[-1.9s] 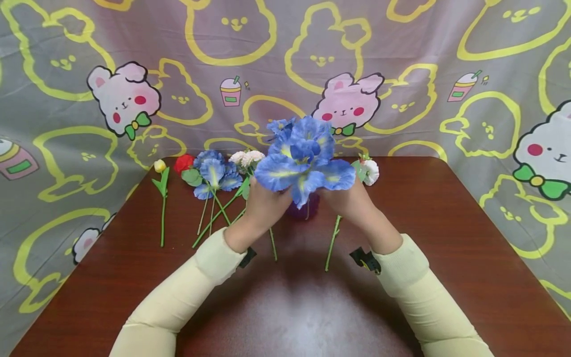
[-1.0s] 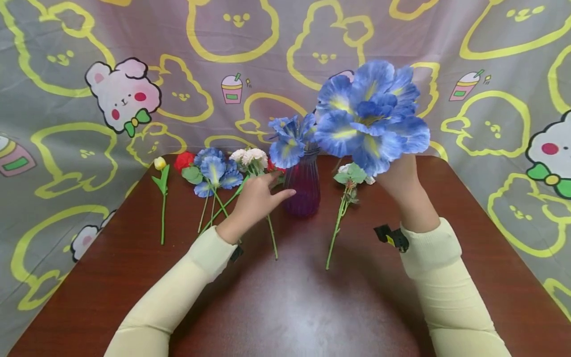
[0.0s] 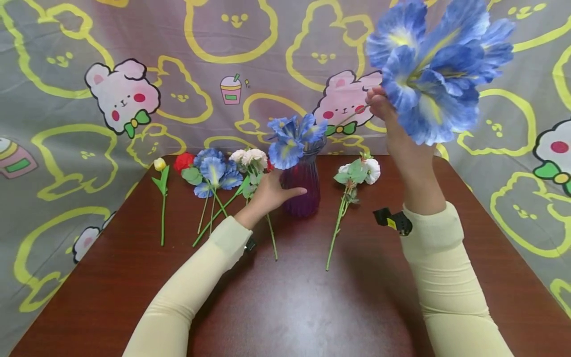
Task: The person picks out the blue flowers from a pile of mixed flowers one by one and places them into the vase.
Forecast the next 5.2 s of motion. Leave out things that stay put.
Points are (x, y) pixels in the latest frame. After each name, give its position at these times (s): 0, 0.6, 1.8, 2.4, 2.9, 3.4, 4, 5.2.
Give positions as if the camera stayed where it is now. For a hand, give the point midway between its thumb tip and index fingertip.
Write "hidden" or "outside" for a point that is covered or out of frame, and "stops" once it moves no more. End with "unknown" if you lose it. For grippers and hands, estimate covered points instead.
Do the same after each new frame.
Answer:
blue iris flower: (435, 73) (394, 75) (347, 96) (331, 99) (332, 102) (331, 107) stops
right hand: (372, 93) (349, 104) (328, 124) (327, 133) (323, 134) (322, 133) (325, 139) (305, 159)

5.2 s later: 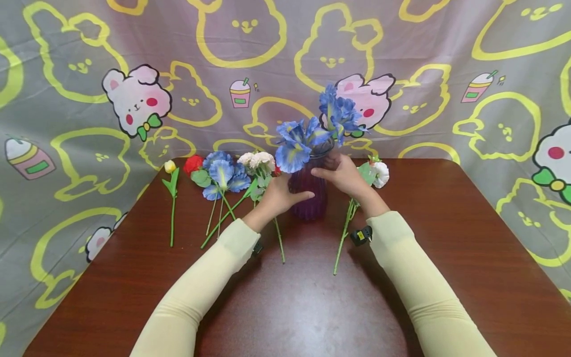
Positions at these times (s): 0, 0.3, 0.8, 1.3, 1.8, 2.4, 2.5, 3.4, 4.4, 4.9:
left hand: (306, 180) (306, 180) (307, 180) (299, 183) (260, 182) (241, 215) (239, 217) (228, 218) (204, 214) (179, 222)

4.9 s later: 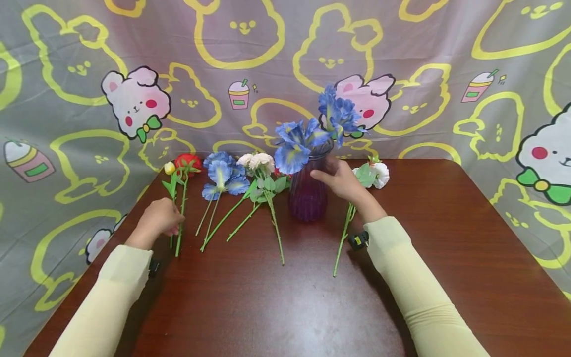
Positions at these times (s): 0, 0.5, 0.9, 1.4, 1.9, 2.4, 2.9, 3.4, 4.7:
red flower with green stem: (186, 166) (188, 166) (190, 167) (193, 166) (201, 163) stops
left hand: (178, 224) (177, 230) (178, 230) (180, 224) (204, 203) (217, 202) (216, 205) (213, 206) (218, 196)

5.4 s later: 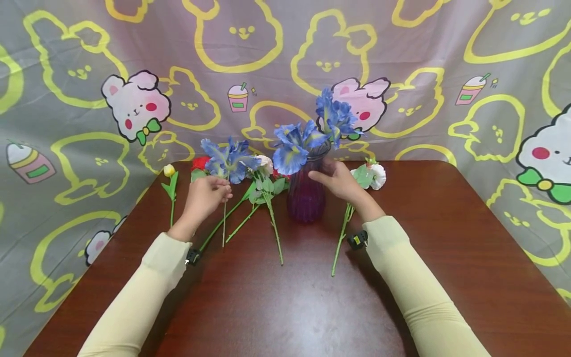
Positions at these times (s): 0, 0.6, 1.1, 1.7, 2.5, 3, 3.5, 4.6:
blue iris flower: (228, 161) (232, 150) (232, 140) (236, 130) (281, 142) (292, 150) (296, 156) (410, 118)
left hand: (229, 186) (236, 181) (239, 176) (250, 175) (286, 182) (294, 183) (293, 181) (287, 177)
right hand: (309, 166) (311, 167) (315, 173) (287, 194) (283, 203) (288, 205) (294, 204) (359, 148)

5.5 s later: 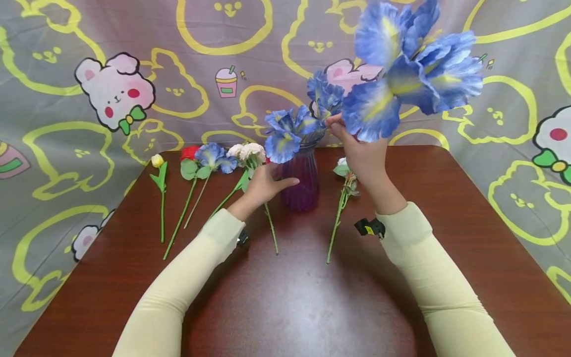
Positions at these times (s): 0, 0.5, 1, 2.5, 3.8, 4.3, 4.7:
blue iris flower: (409, 71) (386, 72) (399, 73) (375, 67) (361, 86) (350, 95) (343, 100)
right hand: (335, 116) (328, 123) (330, 122) (325, 124) (320, 124) stops

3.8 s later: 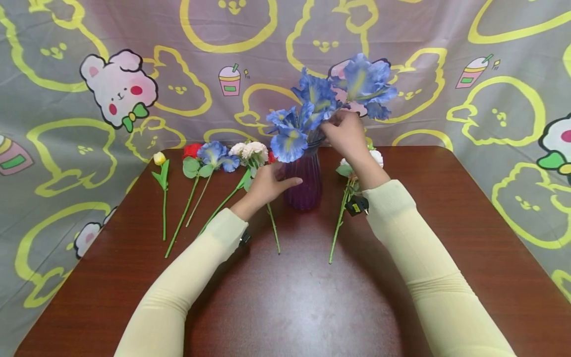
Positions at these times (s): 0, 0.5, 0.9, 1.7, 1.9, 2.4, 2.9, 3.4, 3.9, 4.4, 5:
blue iris flower: (366, 86) (355, 96) (348, 100) (348, 106) stops
left hand: (292, 180) (294, 179) (291, 180) (292, 180) (294, 179) (294, 179) (296, 177) (292, 180) (277, 167) (233, 175) (206, 186)
right hand: (324, 124) (323, 126) (324, 125) (318, 145) (315, 150) (310, 151) stops

